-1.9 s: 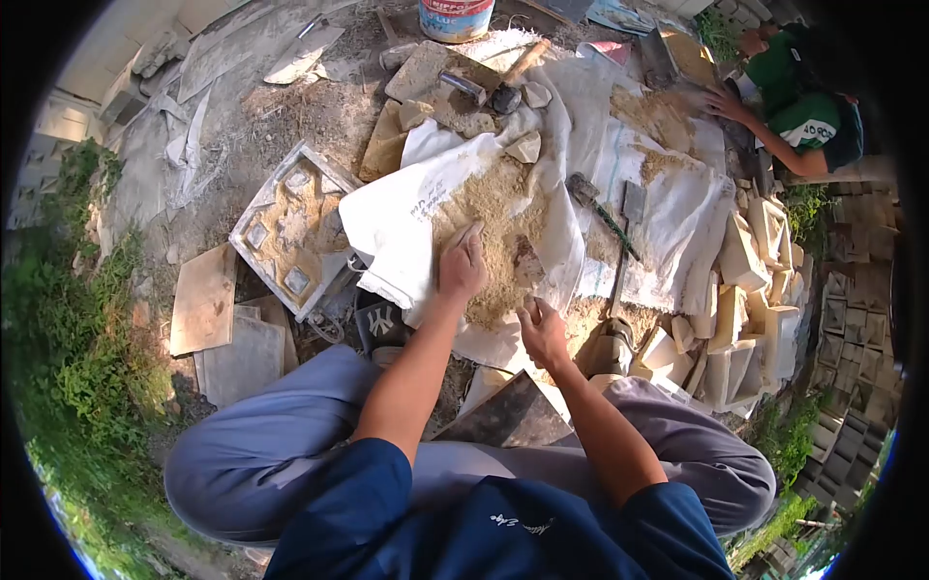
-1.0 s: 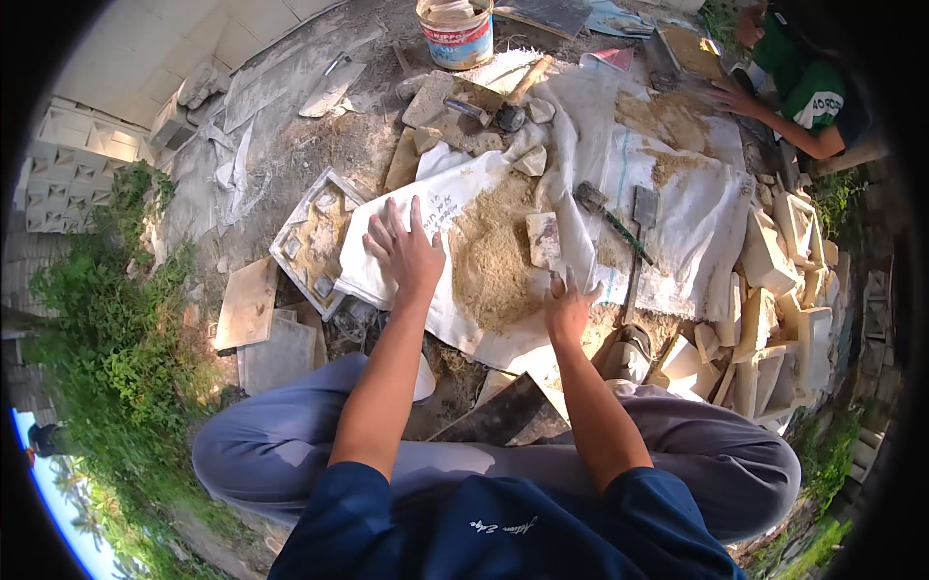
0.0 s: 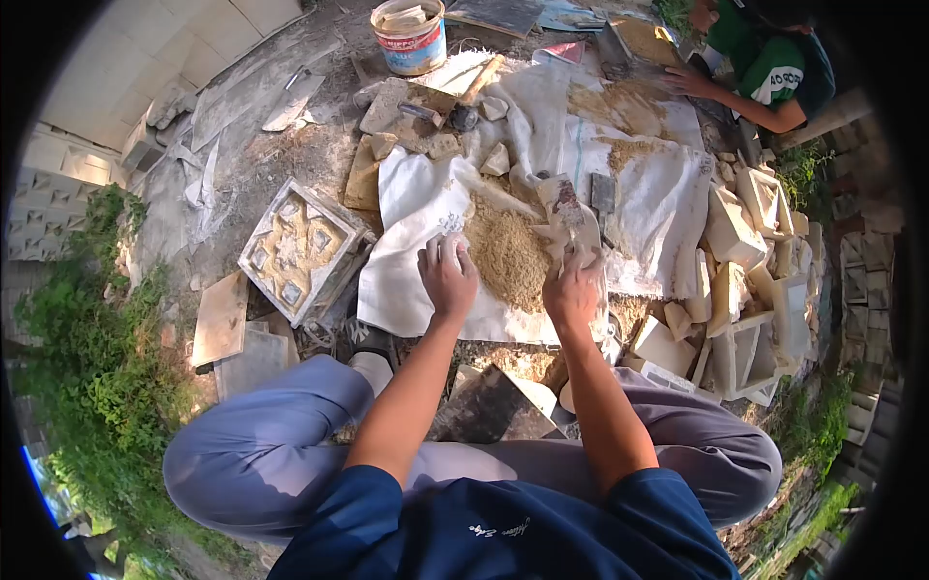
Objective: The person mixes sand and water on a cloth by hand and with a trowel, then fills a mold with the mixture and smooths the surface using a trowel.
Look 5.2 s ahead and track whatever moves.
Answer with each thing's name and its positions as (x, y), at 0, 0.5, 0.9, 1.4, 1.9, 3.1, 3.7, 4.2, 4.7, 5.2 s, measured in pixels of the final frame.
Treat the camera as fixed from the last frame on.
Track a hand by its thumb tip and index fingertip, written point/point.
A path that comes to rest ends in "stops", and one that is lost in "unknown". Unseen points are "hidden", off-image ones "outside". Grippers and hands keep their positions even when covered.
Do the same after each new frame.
metal trowel with wooden handle: (563, 215) (550, 264) (511, 269) (503, 251) (488, 262) (282, 221) (279, 210) (285, 203) (288, 202) (317, 202)
left hand: (459, 245)/(457, 233) (494, 254)/(479, 236) (479, 244)/(479, 231) (457, 229)/(473, 222) (429, 240)/(439, 217) (260, 229)/(261, 209) (253, 210)/(259, 195) (236, 229)/(257, 204) (242, 223)/(261, 199) (302, 208)/(288, 194)
right hand: (561, 266)/(579, 248) (533, 302)/(549, 286) (502, 292)/(509, 281) (503, 281)/(508, 288) (495, 292)/(503, 303) (295, 242)/(303, 244) (295, 253)/(296, 216) (310, 251)/(301, 215) (314, 253)/(308, 217) (337, 254)/(335, 219)

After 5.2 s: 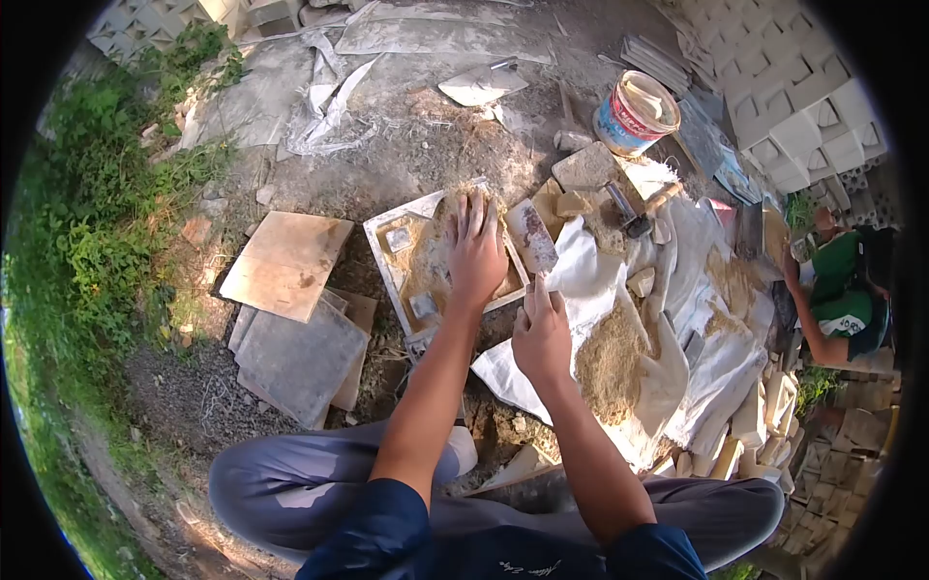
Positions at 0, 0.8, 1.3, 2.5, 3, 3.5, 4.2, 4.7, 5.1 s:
metal trowel with wooden handle: (533, 244) (561, 308) (659, 378) (655, 353) (629, 354) (601, 399) (644, 385) (639, 371) (515, 289)
left hand: (497, 229)/(488, 201) (483, 232)/(464, 204) (585, 357)/(591, 318) (581, 361)/(557, 342) (569, 328)/(562, 324) (585, 337)/(578, 333) (629, 321)/(624, 294) (600, 338)/(589, 287) (454, 283)/(444, 244)
right hand: (525, 312)/(541, 275) (559, 374)/(574, 338) (636, 415)/(649, 400) (632, 391)/(647, 375) (614, 396)/(623, 376) (585, 408)/(582, 413) (640, 413)/(642, 421) (644, 404)/(644, 411) (533, 324)/(535, 333)

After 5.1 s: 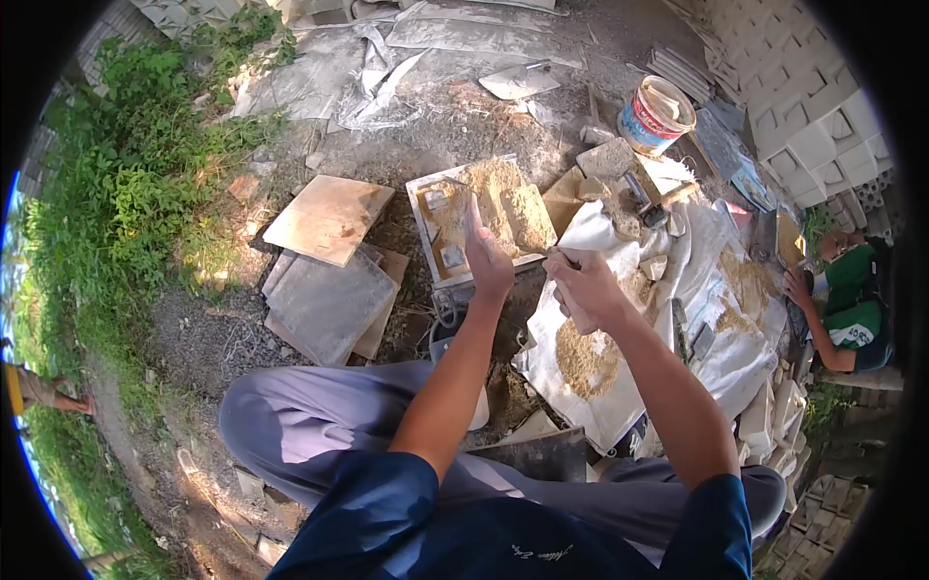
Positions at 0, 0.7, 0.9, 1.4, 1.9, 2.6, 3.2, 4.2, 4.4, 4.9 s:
metal trowel with wooden handle: (534, 232) (468, 190) (464, 199) (463, 202) (496, 194) (653, 238) (650, 299) (617, 349) (624, 361) (608, 370)
right hand: (548, 263)/(550, 274) (476, 250)/(482, 215) (467, 259)/(477, 227) (469, 271)/(477, 228) (486, 255)/(500, 224) (655, 302)/(665, 272) (645, 344)/(650, 322) (606, 389)/(614, 374) (605, 396)/(616, 382) (596, 393)/(598, 395)

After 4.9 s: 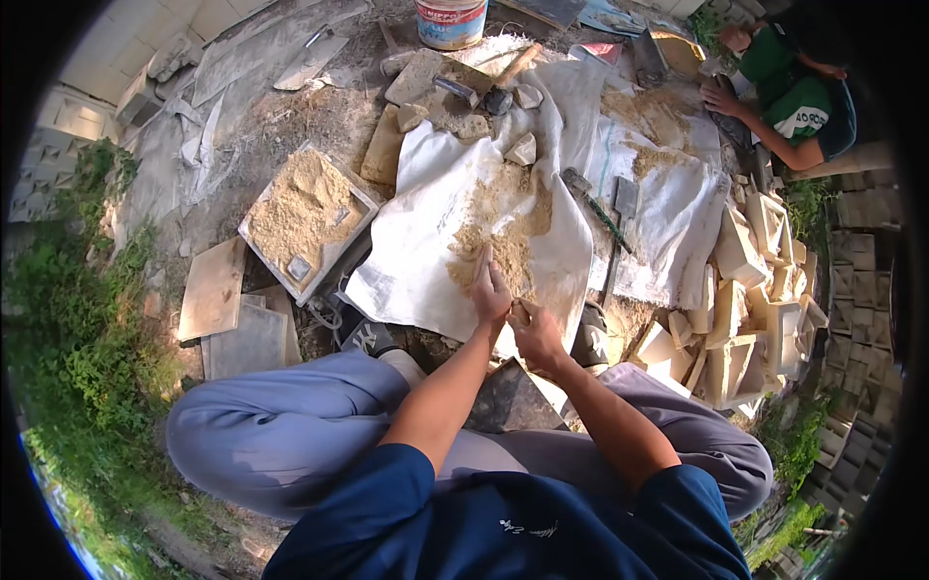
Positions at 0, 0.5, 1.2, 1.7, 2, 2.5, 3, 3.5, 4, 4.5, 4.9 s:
metal trowel with wooden handle: (512, 286) (522, 267) (296, 261) (298, 236) (292, 253) (299, 205) (267, 200) (270, 239) (270, 228) (265, 220) (290, 197)
left hand: (493, 263)/(490, 245) (484, 231)/(479, 211) (255, 275)/(255, 250) (248, 285)/(248, 247) (247, 284)/(250, 251) (262, 246)/(257, 228) (248, 260)/(247, 247) stops
right hand: (511, 316)/(516, 315) (532, 307)/(535, 299) (324, 269)/(329, 261) (336, 296)/(323, 258) (338, 303)/(323, 268) (322, 229)/(326, 227) (288, 215)/(300, 214) (297, 251)/(299, 242) (296, 236)/(301, 225) (285, 235)/(296, 228) (310, 210)/(321, 206)

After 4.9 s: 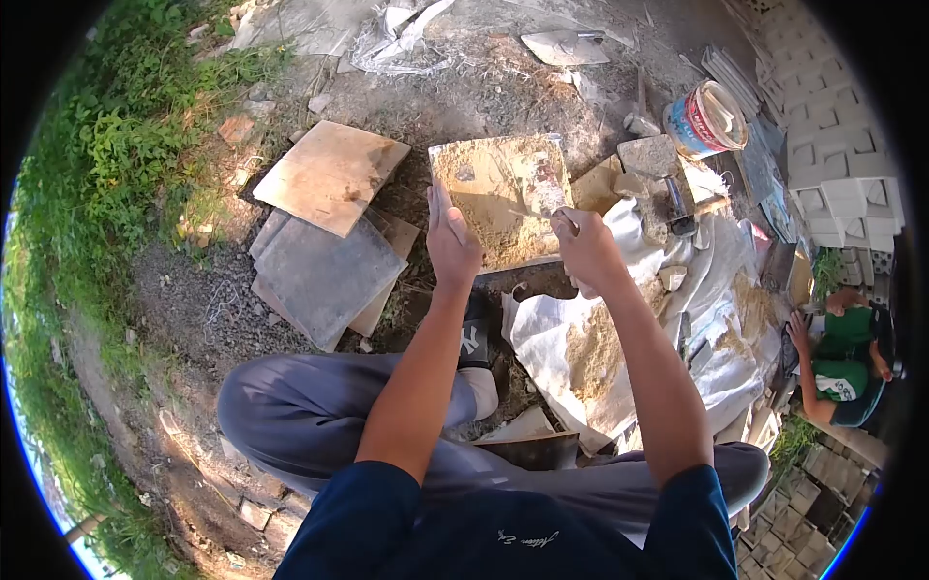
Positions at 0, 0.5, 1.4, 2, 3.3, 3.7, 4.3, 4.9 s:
metal trowel with wooden handle: (541, 188) (522, 177) (508, 178) (546, 216) (515, 246) (545, 227) (668, 325) (627, 399)
left hand: (455, 206)/(438, 180) (455, 208)/(442, 182) (456, 203)/(444, 177) (461, 207)/(449, 180) (429, 214)/(438, 193) (434, 213)/(442, 192) (631, 331)/(641, 285) (611, 348)/(619, 325)
right hand: (559, 223)/(559, 222) (535, 212)/(537, 218) (524, 218)/(528, 219) (569, 252)/(567, 255) (554, 288)/(554, 275) (578, 268)/(577, 253) (653, 373)/(660, 360) (598, 430)/(613, 420)

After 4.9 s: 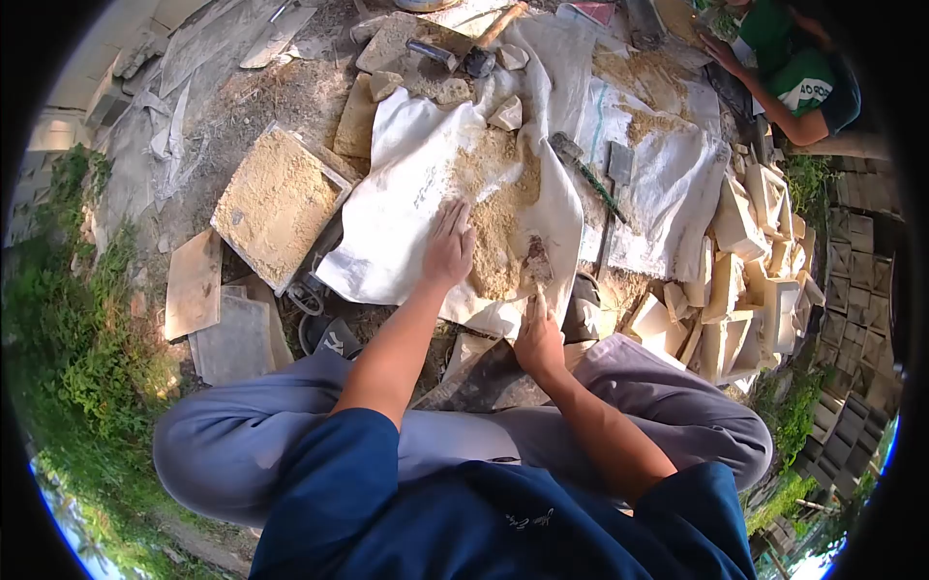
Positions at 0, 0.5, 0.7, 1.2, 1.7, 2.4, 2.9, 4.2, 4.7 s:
metal trowel with wooden handle: (537, 268) (527, 269) (520, 263) (481, 240) (279, 197) (397, 129) (547, 188) (521, 241) (532, 214)
white woven sack with handwriting: (457, 217) (457, 217) (457, 217) (457, 217) (457, 217) (457, 217) (457, 217) (478, 232) (448, 213)
left hand: (473, 233)/(468, 206) (511, 241)/(506, 223) (502, 238)/(499, 222) (441, 200)/(457, 186) (253, 199)/(245, 173) (286, 183)/(290, 163) (463, 259)/(465, 229) (419, 221)/(369, 231) (509, 233)/(477, 195)
right hand: (525, 321)/(541, 298) (523, 315)/(528, 300) (522, 312)/(528, 297) (503, 284)/(501, 286) (316, 251)/(323, 241) (435, 190)/(434, 156) (549, 238)/(555, 213) (516, 264)/(520, 252) (538, 260)/(542, 247)

